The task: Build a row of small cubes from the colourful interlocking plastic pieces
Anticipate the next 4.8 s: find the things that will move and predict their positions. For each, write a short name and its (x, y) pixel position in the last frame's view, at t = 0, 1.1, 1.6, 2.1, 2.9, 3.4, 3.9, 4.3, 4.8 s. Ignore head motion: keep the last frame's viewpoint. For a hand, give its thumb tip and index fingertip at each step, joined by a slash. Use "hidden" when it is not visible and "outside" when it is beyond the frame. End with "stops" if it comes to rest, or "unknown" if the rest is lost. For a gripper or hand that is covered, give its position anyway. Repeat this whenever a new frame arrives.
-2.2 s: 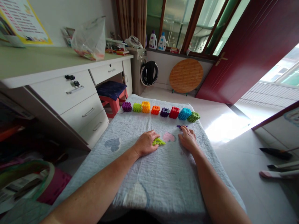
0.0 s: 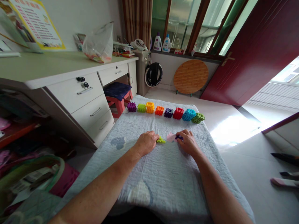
lime green plastic tile: (161, 141) (138, 110) (143, 104) (144, 105) hidden hidden hidden hidden hidden
dark purple plastic tile: (179, 137) (179, 138) (179, 138) (179, 138) (173, 135) (173, 138) (174, 130) (171, 111) (169, 109)
left hand: (154, 141)/(157, 142) (137, 112)/(137, 109) (139, 105)/(140, 103) (140, 106)/(141, 104) (162, 129)/(162, 126) (160, 140)/(162, 138) stops
right hand: (178, 138)/(175, 136) (178, 139)/(175, 136) (179, 139)/(175, 136) (179, 139)/(175, 136) (178, 136)/(175, 134) (178, 140)/(175, 136) (176, 133)/(176, 132) (171, 114)/(171, 114) (170, 112)/(171, 112)

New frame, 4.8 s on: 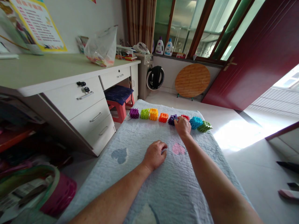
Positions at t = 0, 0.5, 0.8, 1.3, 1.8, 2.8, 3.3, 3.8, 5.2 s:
stack of olive green tiles: (205, 127) (205, 127) (205, 127) (205, 127) (205, 127) (205, 127) (205, 127) hidden (200, 143)
left hand: (165, 151)/(167, 150) (164, 150)/(167, 149) (159, 142)/(161, 142) stops
right hand: (175, 120)/(176, 120) (185, 148)/(183, 148) (186, 146)/(184, 147) (188, 146)/(185, 147) (188, 146)/(185, 146) (203, 138)/(198, 140) (218, 119)/(213, 122) unknown

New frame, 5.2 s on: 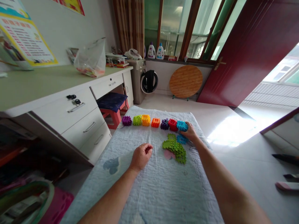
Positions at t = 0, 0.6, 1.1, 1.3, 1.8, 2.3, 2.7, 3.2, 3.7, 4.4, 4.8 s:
stack of light blue tiles: (182, 126) (141, 172) stops
stack of red tiles: (173, 125) (173, 125) (174, 125) (173, 133) (153, 154) stops
stack of dark purple tiles: (164, 124) (164, 124) (164, 124) (164, 124) (165, 123) (166, 125) (167, 148) (174, 174) stops
stack of magenta-purple tiles: (127, 120) (127, 120) (127, 120) (127, 120) (130, 120) (130, 122) (146, 139) (150, 145) stops
stack of orange tiles: (156, 123) (156, 123) (156, 123) (156, 123) (156, 123) (156, 123) (156, 123) (156, 122) (162, 126) (160, 166) (160, 166)
stack of lime green tiles: (137, 120) (137, 120) (137, 120) (137, 120) (137, 120) (137, 120) (137, 120) (139, 120) (139, 123) (145, 133) (160, 148)
left hand: (151, 150)/(153, 150) (154, 150)/(154, 146) (149, 147)/(151, 145) (150, 144)/(151, 141) (135, 126)/(131, 116) (130, 128)/(131, 121) (151, 142)/(149, 134) (140, 125)/(138, 112) (140, 129)/(138, 121) (145, 132)/(145, 124) (139, 131)/(136, 124)
right hand: (181, 131)/(184, 124) (173, 131)/(175, 123) (172, 130)/(174, 123) (174, 139)/(171, 130) (163, 129)/(165, 115) (165, 131)/(164, 123) (169, 145)/(165, 137) (154, 128)/(156, 116) (164, 131)/(160, 123) (152, 126)/(153, 114) (145, 127)/(144, 117)

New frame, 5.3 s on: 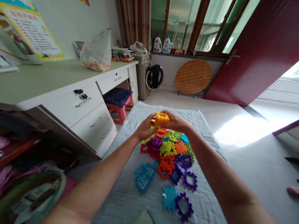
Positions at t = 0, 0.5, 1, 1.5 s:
stack of red tiles: (149, 150) (154, 151) (160, 153) (167, 154)
stack of orange tiles: (166, 166) (166, 166) (166, 164) (184, 145)
stack of lime green tiles: (168, 144) (168, 144) (166, 147) (159, 142)
stack of yellow tiles: (161, 119) (179, 147) (177, 144) (192, 145)
left hand: (158, 129)/(159, 116) (168, 174)/(166, 139) (166, 175)/(168, 139) (166, 152)/(159, 127)
right hand: (160, 127)/(159, 117) (182, 154)/(182, 135) (176, 163)/(180, 135) (185, 155)/(191, 130)

